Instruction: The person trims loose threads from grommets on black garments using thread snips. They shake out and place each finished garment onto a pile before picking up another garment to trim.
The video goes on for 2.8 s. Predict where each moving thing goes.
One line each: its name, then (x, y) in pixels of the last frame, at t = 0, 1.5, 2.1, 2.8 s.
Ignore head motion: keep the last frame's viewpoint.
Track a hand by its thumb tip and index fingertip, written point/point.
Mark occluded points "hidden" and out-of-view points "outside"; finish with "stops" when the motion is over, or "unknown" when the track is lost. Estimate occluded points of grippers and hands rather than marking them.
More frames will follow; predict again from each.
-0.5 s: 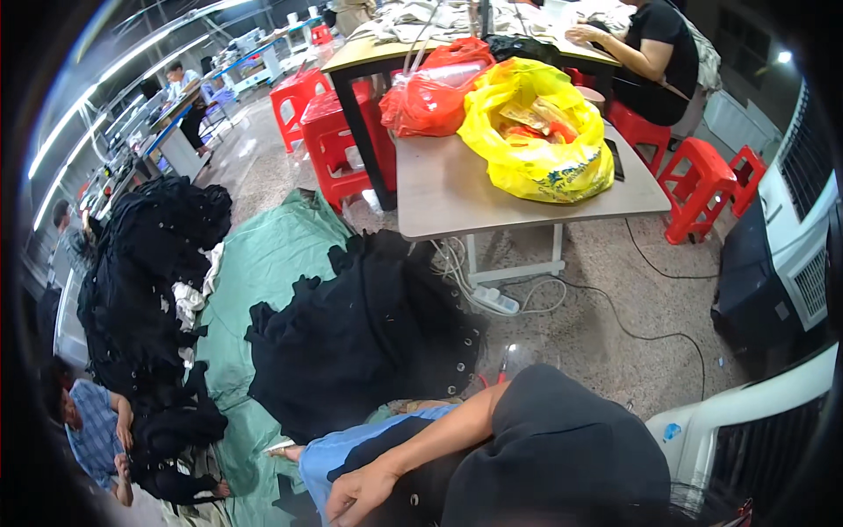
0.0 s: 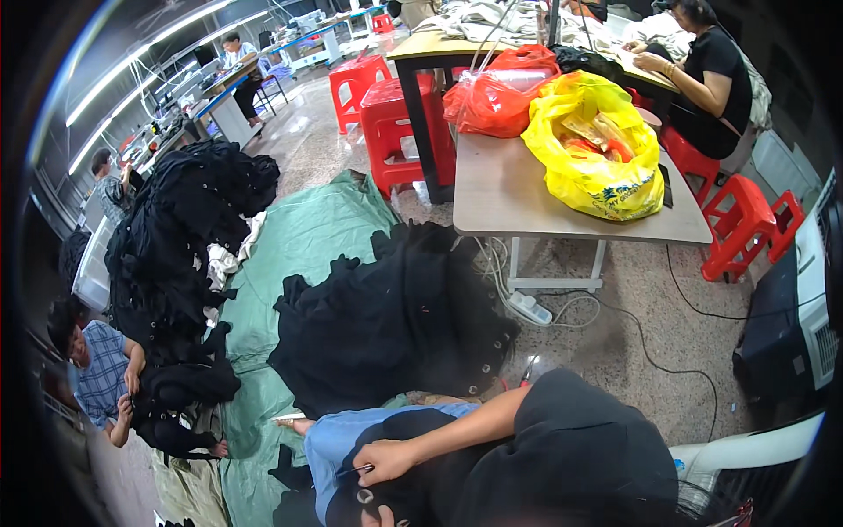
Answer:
black garment with metal grommets: (406, 485) (360, 518) stops
small metal thread snips: (365, 468) (387, 493) (381, 476) (388, 481)
right hand: (360, 485)/(370, 477) (379, 487)/(362, 499) (374, 489)/(372, 489) (378, 495)/(381, 487)

